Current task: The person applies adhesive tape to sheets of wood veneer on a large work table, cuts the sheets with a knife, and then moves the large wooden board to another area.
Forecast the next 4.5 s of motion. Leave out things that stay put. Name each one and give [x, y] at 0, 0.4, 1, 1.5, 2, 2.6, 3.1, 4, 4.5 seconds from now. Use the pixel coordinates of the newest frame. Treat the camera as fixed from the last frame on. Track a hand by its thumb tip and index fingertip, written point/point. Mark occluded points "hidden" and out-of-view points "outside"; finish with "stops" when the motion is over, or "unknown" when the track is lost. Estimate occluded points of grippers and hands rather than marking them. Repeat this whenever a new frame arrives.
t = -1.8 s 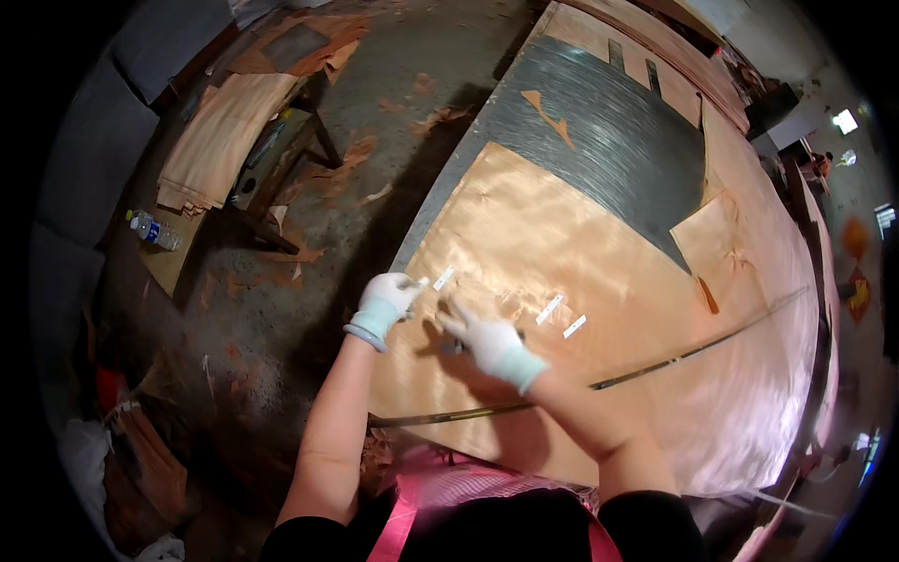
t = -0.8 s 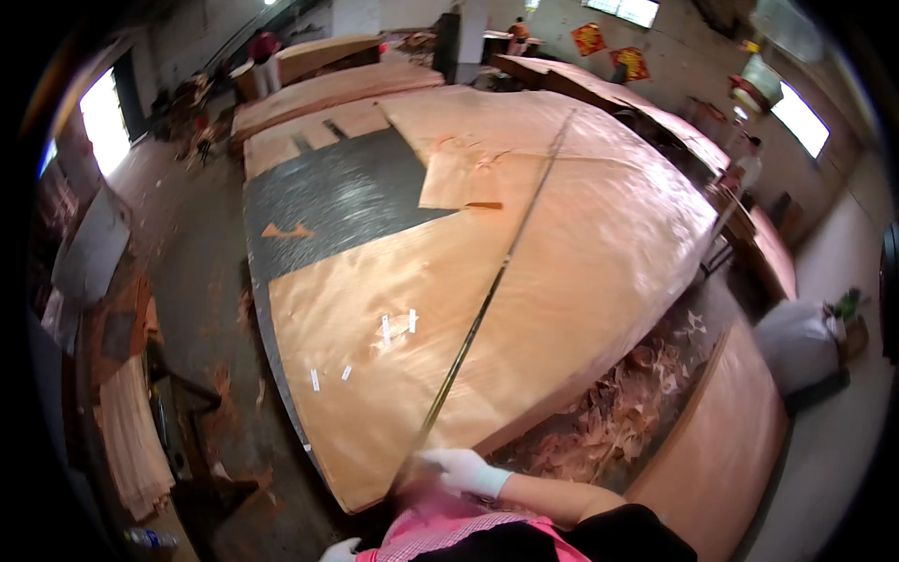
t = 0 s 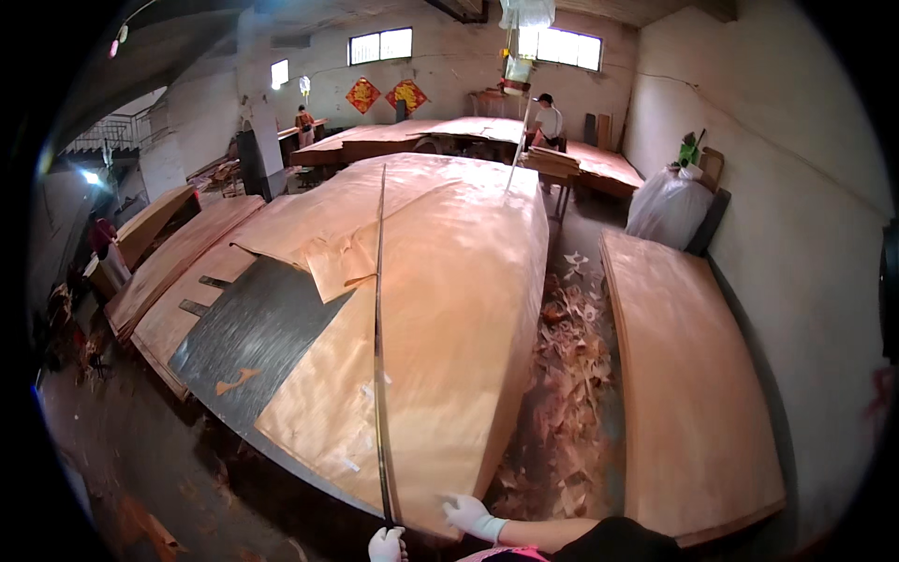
large taped veneer sheet: [428, 316] [423, 330] [409, 355] [401, 357] [406, 333] [421, 345] [492, 347] [493, 344] [628, 389]
long black and gold rod: [378, 337] [393, 346] [431, 375] [406, 399] [373, 392] [415, 375] hidden hidden hidden
utility knife: hidden hidden hidden hidden [301, 453] [356, 438] [539, 505] outside outside
left hand: [393, 529]/[398, 537] outside outside outside outside outside [429, 544]/[432, 557] outside outside
right hand: [442, 505]/[433, 494] [478, 514]/[480, 507] [470, 533]/[466, 543] [425, 513]/[433, 513] [310, 454]/[309, 447] [349, 450]/[350, 446] [534, 508]/[531, 501] [470, 528]/[461, 533] [647, 555]/outside

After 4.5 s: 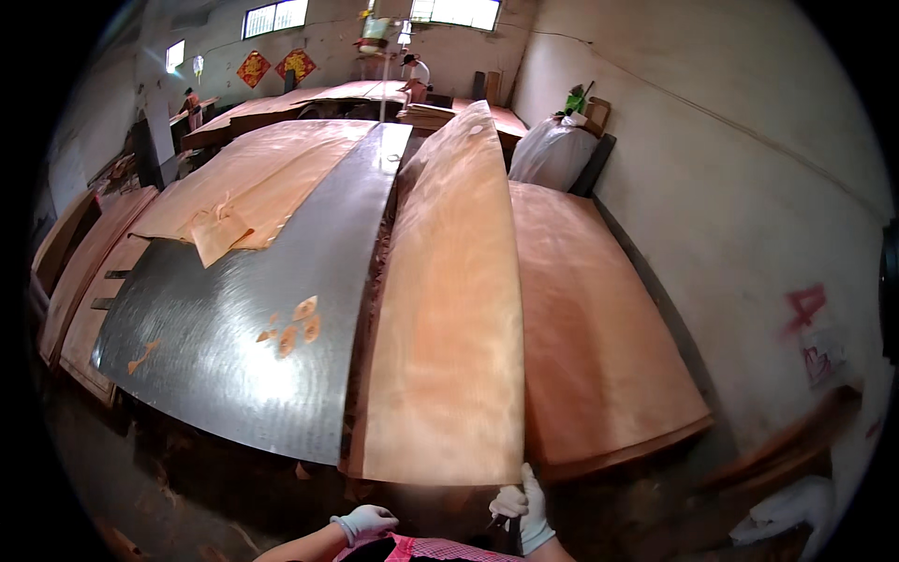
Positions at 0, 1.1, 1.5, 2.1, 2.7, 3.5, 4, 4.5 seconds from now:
large taped veneer sheet: [449, 288] [591, 300] [618, 304] [622, 302] [600, 311] [591, 348] [582, 358] [583, 366]
utility knife: [501, 520] [700, 452] [711, 430] hidden hidden [708, 416] [705, 421] hidden
left hand: [392, 516]/[392, 521] [432, 458]/[443, 448] [485, 451]/[486, 445] [531, 455]/[533, 452] [540, 458]/[539, 459] [553, 462]/[550, 464] [554, 460]/[553, 463] [545, 471]/[545, 475]
right hand: [523, 465]/[504, 474] [698, 414]/[698, 417] [711, 398]/[710, 409] [707, 393]/[707, 400] [697, 395]/[696, 401] [700, 389]/[700, 399] [698, 396]/[699, 406] [690, 403]/[689, 412]

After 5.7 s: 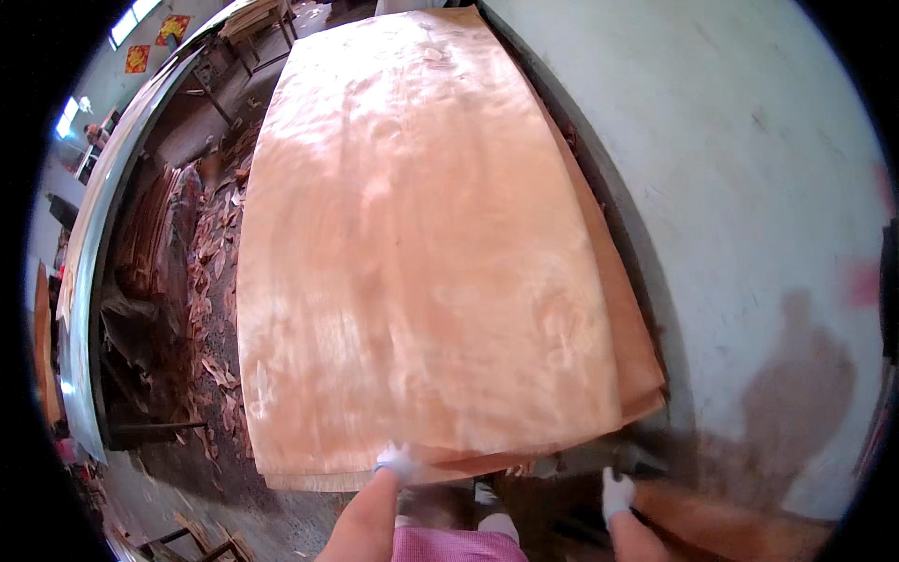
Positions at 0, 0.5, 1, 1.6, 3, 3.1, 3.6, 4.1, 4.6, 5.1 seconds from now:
large taped veneer sheet: [421, 225] [402, 202] [329, 88] stops
long black and gold rod: hidden [585, 181] [302, 223] [243, 221] [74, 305] [73, 308] [67, 321] [68, 331] [68, 335] [67, 340]
utility knife: hidden hidden hidden hidden [90, 326] [86, 323] [88, 287] [91, 287] [90, 294] [80, 295]
large plain veneer sheet: [89, 202] [89, 202] [89, 202] [89, 202] [89, 202] [89, 202] [94, 213] [96, 212] [97, 213] [94, 224]
left hand: [421, 465]/[405, 442] [389, 486]/[382, 482] [324, 558]/[324, 555] [228, 538]/[235, 537] [99, 428]/[107, 433] [95, 422]/[102, 426] [89, 394]/[93, 398] [92, 394]/[96, 398] stops
right hand: [606, 469]/[611, 477] [643, 443]/[646, 451] [395, 420]/[400, 441] [270, 413]/[276, 434] [89, 337]/[94, 336] [85, 329]/[89, 330] [85, 291]/[87, 294] [89, 289]/[89, 290] [82, 283]/[87, 288] [78, 297]/[82, 301]

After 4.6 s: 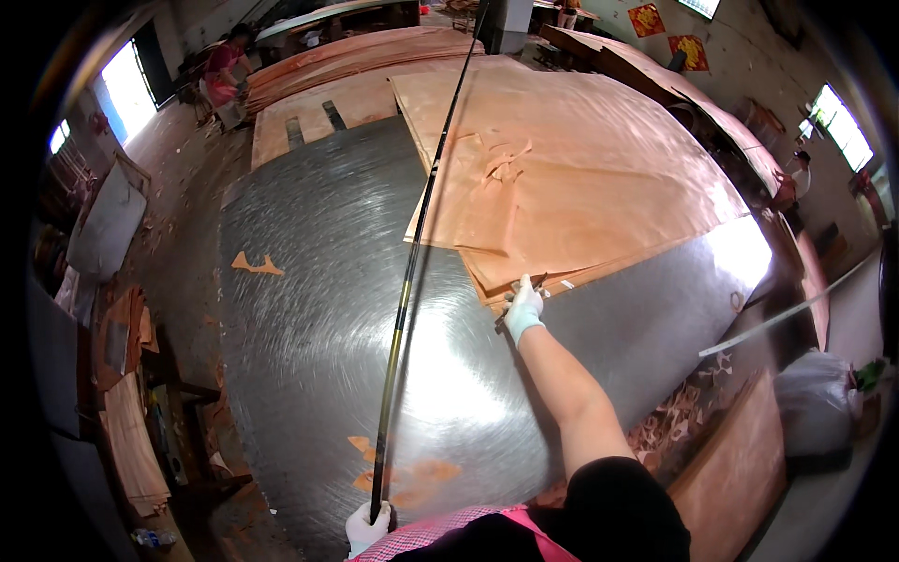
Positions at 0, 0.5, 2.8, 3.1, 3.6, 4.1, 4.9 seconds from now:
long black and gold rod: [413, 260] [401, 252] [482, 277] [463, 339] [394, 388] [465, 214] [465, 214]
utility knife: [511, 305] [504, 276] [550, 530] outside outside outside outside
large plain veneer sheet: [590, 169] [576, 174] [605, 282] [574, 333] [531, 398] [530, 398] [559, 277]
small torn veneer piece: [473, 200] [473, 200] [473, 200] [473, 200] [473, 200] [409, 490] [398, 369]
left hand: [386, 507]/[387, 510] [385, 510]/[387, 511] [342, 481]/[345, 493] [316, 500]/[317, 514] [262, 528]/[253, 520] outside [253, 401]/[256, 385]
right hand: [525, 273]/[515, 281] [497, 267]/[495, 287] [538, 531]/[531, 536] outside outside outside outside

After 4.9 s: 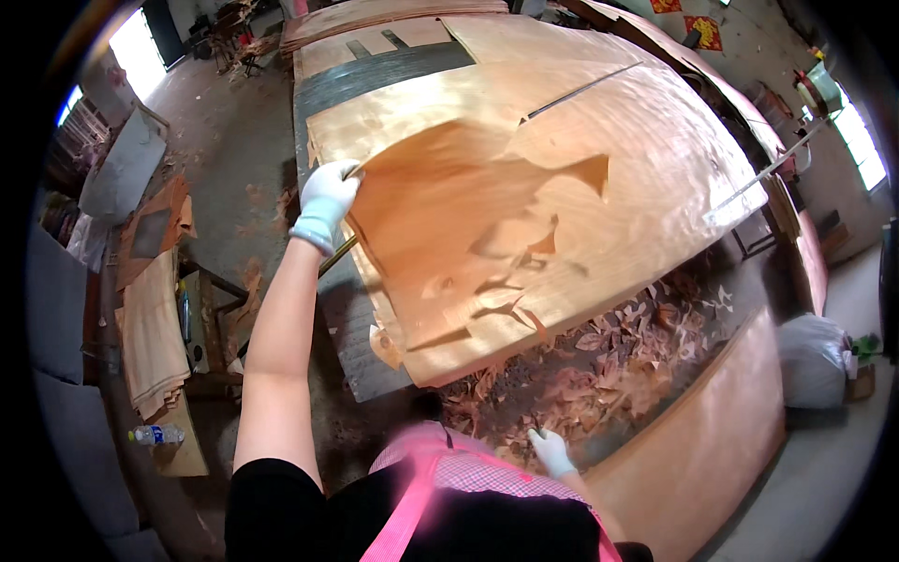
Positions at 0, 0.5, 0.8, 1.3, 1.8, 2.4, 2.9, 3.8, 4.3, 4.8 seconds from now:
utility knife: [539, 433] [538, 397] [554, 345] [691, 269] [751, 190] [678, 248] [625, 243] [519, 236] [473, 285] [430, 305]
small torn veneer piece: [449, 225] [443, 209] [443, 199] [440, 193] [480, 185] [466, 180] stops
long white tape strand: [766, 171] [766, 171] [766, 171] [766, 171] [791, 150] [774, 157] [760, 150] [721, 152] stops
short white tape strip: hidden hidden hidden hidden hidden hidden hidden [485, 278] [408, 322] [405, 309]
left hand: [358, 175]/[359, 168] [409, 224]/[384, 183] [417, 252]/[412, 241] [445, 253]/[445, 240] [525, 230]/[522, 215] [684, 228]/[680, 207] [639, 228]/[636, 217] [487, 292]/[490, 292] [412, 334]/[412, 333] [407, 306]/[412, 314]
right hand: [529, 432]/[529, 437] [527, 396]/[525, 405] [546, 341]/[542, 348] [703, 257]/[692, 261] [741, 176]/[738, 181] [665, 239]/[663, 238] [643, 274]/[639, 267] [524, 236]/[512, 215] [483, 284]/[459, 281] [437, 292]/[402, 291]

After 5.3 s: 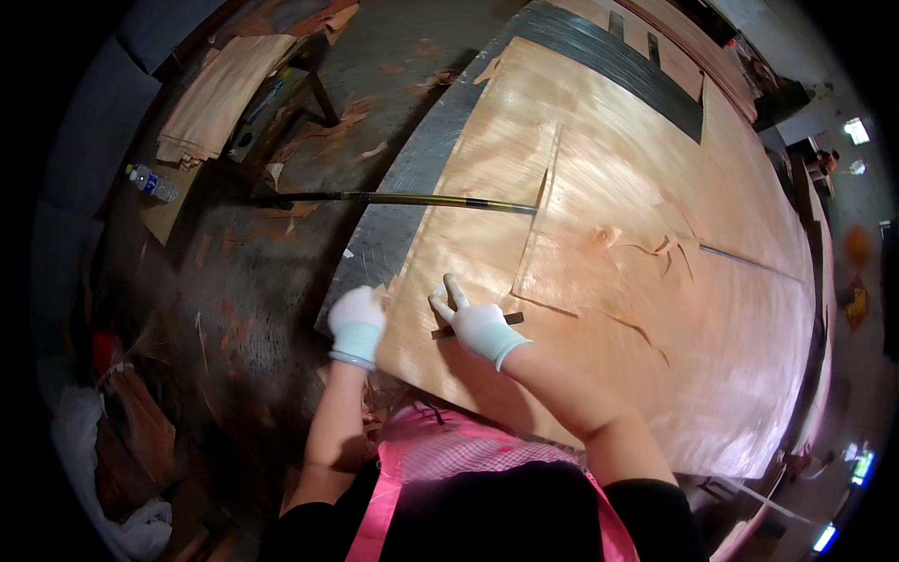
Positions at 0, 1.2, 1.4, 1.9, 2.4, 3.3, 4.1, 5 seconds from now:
utility knife: [452, 330] [557, 330] [597, 310] [589, 330] [602, 351] [556, 322] [575, 331] [551, 329]
small torn veneer piece: [601, 236] [586, 236] [582, 230] [573, 240] [584, 255] [589, 257] [596, 255] [597, 254]
short white tape strip: [379, 292] hidden hidden [491, 254] [519, 275] [470, 325] [470, 326] hidden
left hand: [384, 297]/[376, 304] [497, 307]/[499, 283] [513, 275]/[522, 265] [507, 279]/[496, 266] [525, 304]/[521, 280] [530, 301]/[516, 267] [536, 304]/[514, 267] [524, 265]/[500, 243]
right hand: [463, 326]/[434, 296] [558, 335]/[561, 301] [602, 315]/[604, 294] [596, 330]/[594, 318] [606, 350]/[608, 320] [571, 342]/[560, 321] [585, 360]/[583, 323] [561, 335]/[551, 314]

